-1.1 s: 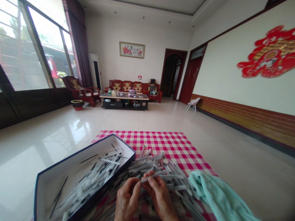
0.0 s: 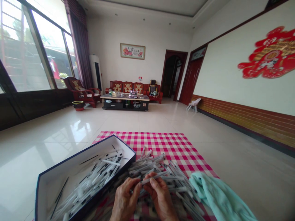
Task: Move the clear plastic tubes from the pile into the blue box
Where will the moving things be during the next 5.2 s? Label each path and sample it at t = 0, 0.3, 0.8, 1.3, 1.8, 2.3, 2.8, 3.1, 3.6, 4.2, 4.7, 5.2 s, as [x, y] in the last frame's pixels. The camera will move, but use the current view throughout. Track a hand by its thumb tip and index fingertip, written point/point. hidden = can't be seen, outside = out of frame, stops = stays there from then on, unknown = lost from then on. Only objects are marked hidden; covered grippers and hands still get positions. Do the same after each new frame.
clear plastic pen tube: [153, 178] [153, 178] [159, 175] [155, 177] [153, 177] hidden hidden hidden hidden hidden hidden hidden
clear plastic pen tube: hidden hidden hidden hidden hidden hidden hidden hidden [139, 171] [148, 175] [157, 179] [156, 181]
left hand: [140, 184]/[142, 182] [140, 183]/[142, 187] [114, 172]/[113, 174] [106, 169]/[104, 164] [140, 184]/[141, 189] [101, 171]/[101, 167] [120, 175]/[124, 174] [119, 173]/[121, 172] [130, 174]/[131, 175] [130, 174]/[135, 175] [140, 184]/[141, 182] [138, 181]/[139, 189]
right hand: [153, 179]/[151, 174] [152, 179]/[151, 175] [157, 175]/[157, 170] [153, 177]/[151, 173] [148, 181]/[147, 176] [151, 177]/[150, 174] [126, 220]/[122, 214] [131, 211]/[126, 208] [143, 183]/[141, 181] [156, 176]/[154, 172] [149, 179]/[149, 177] [148, 180]/[147, 178]

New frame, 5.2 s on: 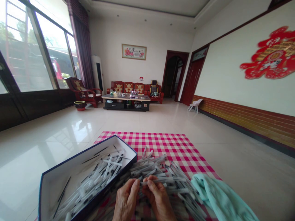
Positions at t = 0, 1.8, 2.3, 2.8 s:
left hand: [139, 182]/[141, 190] [122, 171]/[120, 166] [139, 184]/[140, 190] [103, 167]/[101, 167]

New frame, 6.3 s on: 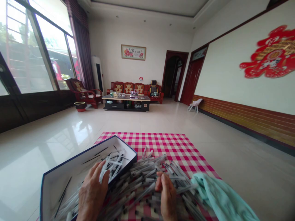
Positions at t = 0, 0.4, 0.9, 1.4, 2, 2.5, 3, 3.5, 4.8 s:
clear plastic pen tube: hidden hidden [149, 178] [153, 181] [154, 178] [157, 177] [157, 179] stops
left hand: [107, 170]/[107, 162] [140, 195]/[142, 196] [142, 188]/[144, 191] [143, 188]/[144, 186] [142, 189]/[146, 187] [142, 185]/[144, 188] [141, 183]/[142, 191] stops
right hand: [165, 176]/[157, 177] [170, 174]/[162, 174] [155, 176]/[149, 178] [164, 172]/[158, 175] [151, 178]/[149, 180] [151, 178]/[149, 179] [150, 180]/[148, 179] stops

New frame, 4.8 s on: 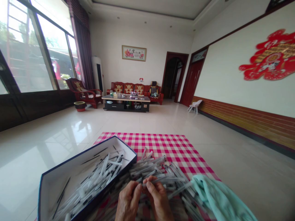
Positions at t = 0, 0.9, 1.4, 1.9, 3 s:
clear plastic pen tube: [157, 181] [157, 181] [156, 181] [163, 179] [157, 182]
left hand: [141, 185]/[141, 193] [124, 176]/[122, 170] [138, 185]/[138, 189] [102, 168]/[101, 167] [143, 185]/[144, 187]
right hand: [149, 182]/[148, 180] [150, 182]/[149, 179] [151, 182]/[150, 178] [156, 178]/[156, 175] [151, 181]/[145, 180]

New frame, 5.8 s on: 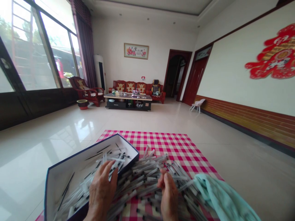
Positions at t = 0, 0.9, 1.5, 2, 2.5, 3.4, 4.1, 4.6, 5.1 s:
clear plastic pen tube: hidden hidden [154, 178] [157, 175] [157, 171] [150, 198] [156, 177] [159, 178] [158, 180]
left hand: [116, 169]/[116, 162] [135, 186]/[139, 186] [143, 184]/[144, 180] [150, 189]/[153, 190] [153, 190]/[155, 188] [135, 174]/[137, 175] [143, 181]/[144, 186] [140, 176]/[141, 188] [138, 175]/[137, 192]

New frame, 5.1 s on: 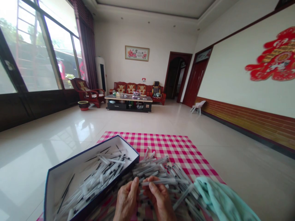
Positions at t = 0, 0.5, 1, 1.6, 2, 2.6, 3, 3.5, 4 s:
clear plastic pen tube: [158, 182] [158, 183] [158, 183] [159, 183] [158, 183] [159, 182] [165, 180] [161, 182] [140, 192]
left hand: [138, 177]/[137, 195] [139, 179]/[137, 196] [140, 180]/[138, 196] [138, 178]/[136, 194] [117, 169]/[111, 164] [142, 185]/[144, 187] [124, 173]/[124, 174] [112, 167]/[107, 162] [138, 177]/[137, 172]
right hand: [152, 183]/[149, 180] [152, 184]/[149, 180] [151, 184]/[149, 180] [153, 183]/[151, 179] [153, 182]/[151, 179] [153, 182]/[151, 179] [159, 180]/[158, 175] [157, 182]/[154, 180] unknown

